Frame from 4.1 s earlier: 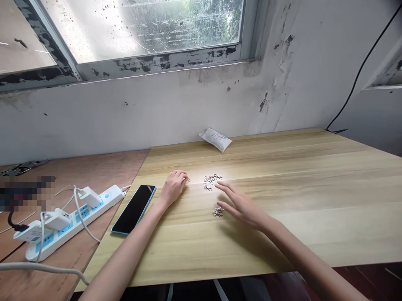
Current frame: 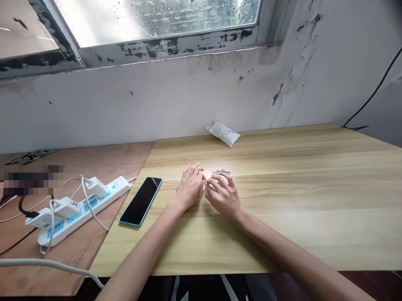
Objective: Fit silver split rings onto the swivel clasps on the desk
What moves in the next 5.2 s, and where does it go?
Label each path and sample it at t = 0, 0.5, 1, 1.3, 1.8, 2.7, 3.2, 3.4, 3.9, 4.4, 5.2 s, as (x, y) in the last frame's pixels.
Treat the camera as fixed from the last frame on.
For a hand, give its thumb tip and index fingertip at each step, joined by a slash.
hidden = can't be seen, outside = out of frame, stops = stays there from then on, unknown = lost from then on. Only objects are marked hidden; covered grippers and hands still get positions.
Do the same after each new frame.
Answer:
silver swivel clasp: (205, 184) (210, 181) (212, 191) (211, 197) stops
silver split ring: (207, 177) (206, 178) (199, 190) stops
silver split ring: hidden hidden hidden (190, 174) (190, 174) (190, 174) (190, 175) (189, 174) (204, 173) (203, 175) hidden
left hand: (203, 179)/(205, 181) (202, 178)/(204, 180) (195, 187)/(197, 189) (139, 205)/(129, 203) (135, 217)/(122, 215) (165, 182)/(162, 180) (189, 176)/(189, 180) (187, 174)/(188, 178) (201, 172)/(204, 174) (199, 176)/(202, 177) (200, 184)/(206, 184)
right hand: (208, 185)/(205, 188) (210, 180)/(211, 185) (214, 190)/(215, 193) (218, 190)/(218, 193) (219, 189)/(218, 193) (216, 187)/(216, 192) (217, 187)/(218, 192) (217, 187)/(218, 192) (206, 175)/(201, 177) (203, 179)/(204, 186) (204, 182)/(201, 187)

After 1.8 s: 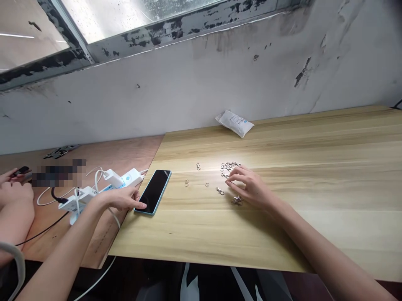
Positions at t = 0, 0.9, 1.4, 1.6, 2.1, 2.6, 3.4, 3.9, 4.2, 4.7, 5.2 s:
silver swivel clasp: (220, 191) (220, 191) (220, 191) (220, 191) (220, 191) (220, 191) (220, 191) (220, 191) (215, 210) hidden hidden
silver swivel clasp: hidden hidden hidden hidden (214, 168) (211, 172) hidden hidden (225, 187) (227, 187) hidden
silver split ring: (198, 166) (198, 166) (198, 167) (198, 166) (212, 165) (211, 167) hidden hidden hidden hidden hidden
left hand: (147, 206)/(136, 204) (173, 174)/(171, 172) (197, 168)/(198, 172) (196, 167)/(196, 171) (210, 164)/(212, 166) (207, 168)/(210, 170) (208, 177)/(215, 177) (205, 181)/(208, 183) (207, 199)/(214, 185) (197, 194)/(198, 178) (209, 178)/(213, 171)
right hand: (228, 182)/(228, 186) (225, 180)/(226, 184) (226, 180)/(227, 185) (226, 180)/(227, 185) (214, 167)/(209, 169) (211, 171)/(212, 179) (213, 175)/(209, 179) (223, 190)/(222, 192) (218, 220)/(209, 195) (211, 230)/(200, 202) (231, 195)/(217, 189)

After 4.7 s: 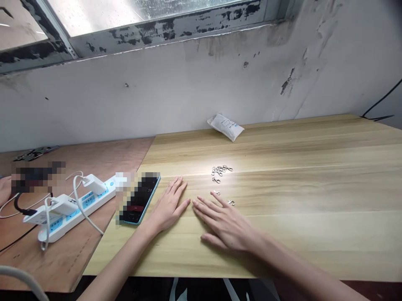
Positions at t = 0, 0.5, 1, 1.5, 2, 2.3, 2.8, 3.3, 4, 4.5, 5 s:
silver swivel clasp: (216, 181) (216, 181) (217, 178) (215, 179) (215, 179) (211, 178) (217, 175) (218, 195) hidden hidden hidden
silver split ring: hidden hidden hidden hidden hidden hidden hidden hidden (186, 189) (204, 171) (204, 176)
left hand: (187, 200)/(188, 183) (200, 183)/(203, 176) (211, 177)/(211, 181) (213, 179)/(214, 182) (213, 182)/(215, 183) (208, 176)/(209, 178) (208, 179)/(210, 181) (191, 181)/(191, 184) (185, 184)/(187, 187) (203, 175)/(205, 173) (203, 176)/(205, 176)
right hand: (200, 239)/(189, 209) (221, 201)/(207, 194) (221, 182)/(218, 181) (217, 180)/(217, 182) (217, 179)/(215, 181) (216, 180)/(216, 182) (221, 175)/(219, 178) (218, 199)/(216, 203) (214, 167)/(214, 174) (206, 170)/(204, 172) (206, 173)/(204, 178)

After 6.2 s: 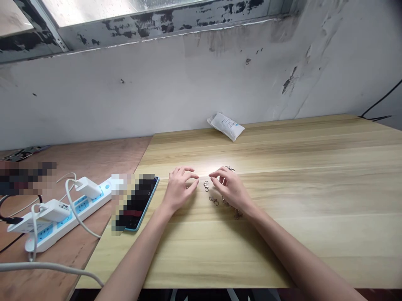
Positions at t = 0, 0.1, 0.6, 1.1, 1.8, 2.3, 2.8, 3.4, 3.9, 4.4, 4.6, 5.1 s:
silver swivel clasp: (206, 186) (206, 186) (208, 184) (207, 185) (207, 187) (209, 180) (208, 184) (209, 179) (210, 178) (211, 175) (213, 181) (211, 182)
left hand: (198, 181)/(199, 181) (202, 185)/(204, 180) (204, 181)/(205, 184) (204, 182)/(205, 186) (203, 182)/(208, 187) (208, 181)/(209, 182) (209, 177)/(208, 176) (208, 180)/(211, 180) (207, 180)/(208, 181) (207, 179)/(209, 180) (209, 181)/(210, 182) (206, 179)/(206, 180)
right hand: (211, 178)/(207, 179) (213, 178)/(208, 179) (213, 182)/(209, 184) (212, 186)/(207, 187) (212, 187)/(208, 189) (208, 184)/(203, 185) (208, 181)/(207, 188) (210, 180)/(210, 185) (211, 180)/(211, 185) (215, 177)/(211, 179) (212, 181)/(208, 188) (211, 184)/(208, 186)

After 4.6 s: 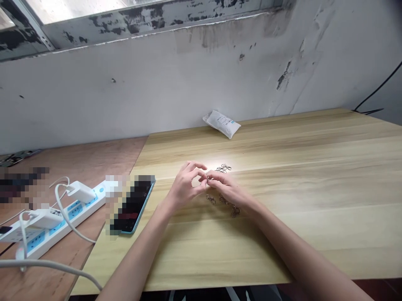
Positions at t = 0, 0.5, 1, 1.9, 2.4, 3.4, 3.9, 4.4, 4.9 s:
silver swivel clasp: hidden hidden hidden hidden hidden (203, 174) (205, 173) (205, 176) (211, 196)
silver split ring: hidden hidden hidden hidden (184, 192) (202, 172) (201, 174) (201, 176) hidden
left hand: (205, 180)/(206, 181) (202, 179)/(202, 180) (203, 177)/(203, 179) (186, 184)/(186, 187) (183, 189)/(184, 192) (201, 174)/(203, 174) (199, 175)/(200, 176) (199, 177)/(201, 179) (183, 189)/(185, 192)
right hand: (208, 180)/(204, 188) (207, 184)/(204, 186) (206, 180)/(205, 189) (217, 201)/(213, 205) (219, 172)/(221, 177) (202, 173)/(204, 176) (207, 172)/(208, 176) (211, 175)/(208, 181) (216, 193)/(215, 194)

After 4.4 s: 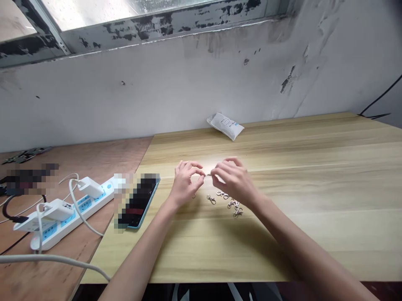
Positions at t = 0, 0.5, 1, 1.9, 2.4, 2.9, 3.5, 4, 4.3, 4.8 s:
silver swivel clasp: (211, 199) (211, 199) (208, 206) (215, 214) stops
silver swivel clasp: (209, 175) (214, 195) hidden hidden hidden hidden hidden hidden hidden hidden
silver swivel clasp: hidden hidden hidden (218, 169) (212, 175) (209, 176) (210, 176) (210, 178) (211, 176) (210, 175)
silver split ring: (193, 196) (193, 196) hidden hidden (209, 175) (206, 174) (208, 175) (209, 178) (209, 175) (208, 174)
left hand: (203, 176)/(205, 178) (187, 187)/(189, 190) (189, 188)/(194, 186) (210, 183)/(211, 181) (209, 178)/(212, 176) (207, 174)/(208, 177) (207, 177)/(209, 178) (207, 180)/(208, 180) (209, 177)/(210, 178) (209, 176)/(212, 176)
right hand: (215, 174)/(211, 180) (219, 193)/(219, 193) (214, 218)/(203, 200) (222, 168)/(224, 172) (214, 172)/(213, 178) (210, 177)/(208, 181) (211, 175)/(211, 180) (209, 179)/(208, 182) (211, 176)/(209, 178) (211, 177)/(208, 177)

